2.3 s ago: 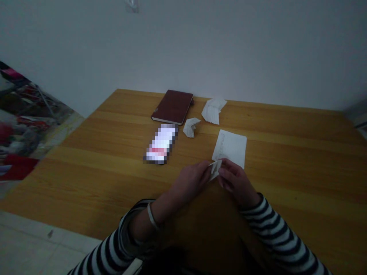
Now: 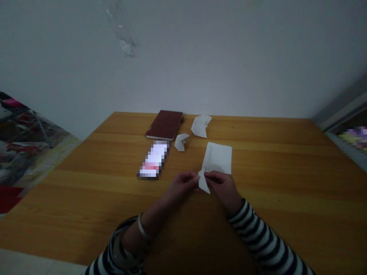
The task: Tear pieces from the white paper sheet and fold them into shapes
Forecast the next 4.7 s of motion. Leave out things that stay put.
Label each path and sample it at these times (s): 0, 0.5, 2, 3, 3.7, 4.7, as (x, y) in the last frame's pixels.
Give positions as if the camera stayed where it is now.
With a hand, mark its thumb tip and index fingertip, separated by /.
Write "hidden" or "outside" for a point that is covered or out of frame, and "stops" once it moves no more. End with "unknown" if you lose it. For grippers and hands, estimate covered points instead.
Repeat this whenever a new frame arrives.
folded white paper piece: (203, 181) (209, 177) (208, 176) hidden hidden hidden
folded white paper shape: (181, 141) (181, 141) (192, 176) (196, 184) (189, 140) (185, 142)
white paper sheet with writing: (218, 158) (218, 158) (218, 158) (218, 158) (217, 158) (201, 173)
left hand: (201, 177)/(201, 182) (204, 180)/(206, 182) (194, 182)/(200, 170) (196, 186)/(207, 165) (185, 144)/(189, 140) (197, 183)/(201, 177)
right hand: (204, 180)/(203, 177) (205, 175)/(205, 176) (210, 175)/(210, 174) (200, 179)/(198, 175) (211, 173)/(211, 163) (207, 186)/(208, 168)

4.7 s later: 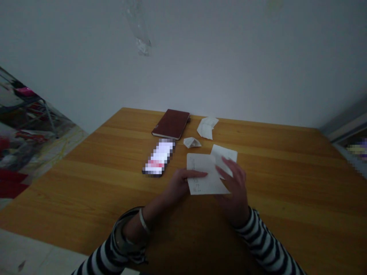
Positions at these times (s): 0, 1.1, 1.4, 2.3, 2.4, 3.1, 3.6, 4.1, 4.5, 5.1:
left hand: (202, 183)/(206, 178) (203, 172)/(207, 172) (200, 170)/(205, 170) (199, 171)/(202, 167) (199, 170)/(203, 169) stops
right hand: (213, 187)/(215, 169) (218, 177)/(215, 178) (218, 179)/(215, 177) (220, 175)/(223, 186) (221, 175)/(224, 187) (220, 177)/(225, 187) (218, 175)/(225, 190) stops

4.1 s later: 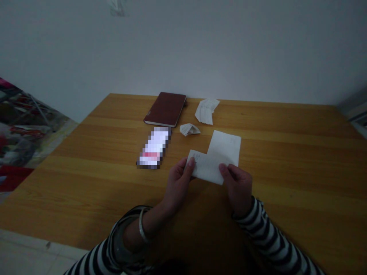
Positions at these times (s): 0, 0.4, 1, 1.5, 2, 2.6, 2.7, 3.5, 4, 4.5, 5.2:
white paper sheet with writing: (207, 167) (207, 167) (207, 168) (207, 168) (205, 160) (213, 158) (210, 159) (200, 156) (202, 156) (199, 163) (205, 170)
left hand: (194, 160)/(201, 160) (195, 160)/(201, 161) (195, 160)/(202, 161) (196, 161)/(201, 165) (214, 177)/(213, 171) (213, 176)/(213, 183) (215, 177)/(213, 188) (207, 168)/(207, 173) (200, 160)/(196, 177) (188, 148)/(194, 153) (198, 160)/(200, 156)
right hand: (220, 165)/(229, 183) (221, 165)/(230, 183) (221, 165)/(230, 183) (219, 167)/(225, 181) (216, 168)/(216, 179) (223, 162)/(224, 175) (220, 163)/(221, 176) (208, 172)/(209, 184) (206, 173)/(208, 192) (206, 177)/(208, 193) (212, 179)/(206, 173)

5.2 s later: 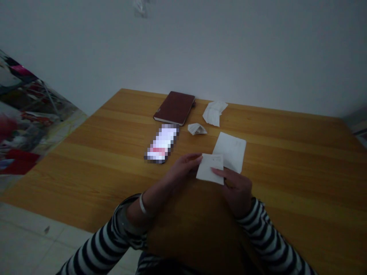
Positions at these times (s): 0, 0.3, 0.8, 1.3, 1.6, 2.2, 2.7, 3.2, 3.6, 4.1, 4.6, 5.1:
white paper sheet with writing: (210, 168) (210, 163) (219, 160) (217, 163) (216, 164) (215, 166) (216, 171) (216, 171) (213, 171) (215, 171) (212, 170) (211, 180)
left hand: (204, 158)/(206, 155) (207, 162)/(212, 164) (209, 162)/(212, 156) (207, 161)/(208, 160) (207, 161)/(205, 154) (207, 161)/(207, 156) (210, 166)/(211, 160) (210, 165)/(211, 160) (213, 167)/(213, 163) (210, 163)/(205, 156) (210, 162)/(209, 166) (212, 170)/(208, 177)
right hand: (217, 178)/(211, 171) (220, 173)/(214, 171) (226, 165)/(226, 176) (219, 169)/(222, 178) (218, 170)/(223, 179) (221, 166)/(224, 164) (218, 168)/(216, 167) (217, 170)/(215, 164) (215, 171)/(218, 176) (218, 170)/(223, 177) (215, 170)/(219, 177) (215, 171)/(215, 179)

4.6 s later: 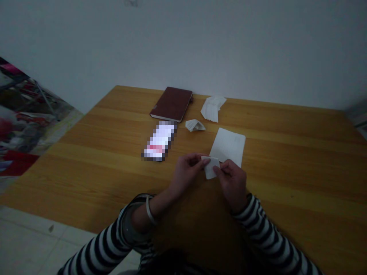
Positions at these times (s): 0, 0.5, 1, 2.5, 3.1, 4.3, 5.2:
white paper sheet with writing: (211, 167) (210, 177) (227, 166) (205, 164) (204, 169) (205, 172) (207, 168)
left hand: (208, 159)/(208, 163) (211, 167)/(207, 174) (208, 160)/(211, 163) (207, 158)/(214, 158) (205, 157)/(211, 159) (205, 159)/(209, 164) (204, 156)/(208, 161)
right hand: (213, 167)/(218, 174) (214, 167)/(214, 176) (237, 156)/(234, 165) (212, 174)/(203, 161) (214, 174)/(204, 160) (215, 176)/(203, 164) (223, 166)/(219, 158)

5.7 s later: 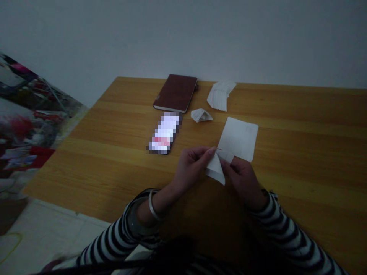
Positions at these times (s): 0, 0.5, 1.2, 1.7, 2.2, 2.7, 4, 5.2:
white paper sheet with writing: (218, 166) (218, 165) (220, 166) (221, 164) (212, 165) (219, 157) (225, 154) (227, 154)
left hand: (217, 151)/(220, 157) (216, 151)/(223, 156) (219, 154)/(223, 159) (221, 160)/(221, 166) (214, 150)/(211, 162) (215, 154)/(217, 148) (220, 156)/(228, 149) (218, 152)/(230, 150)
right hand: (220, 160)/(218, 172) (218, 163)/(213, 166) (217, 166)/(215, 168) (219, 164)/(219, 172) (212, 172)/(206, 167) (219, 162)/(215, 152) (224, 159)/(227, 161) (226, 156)/(228, 160)

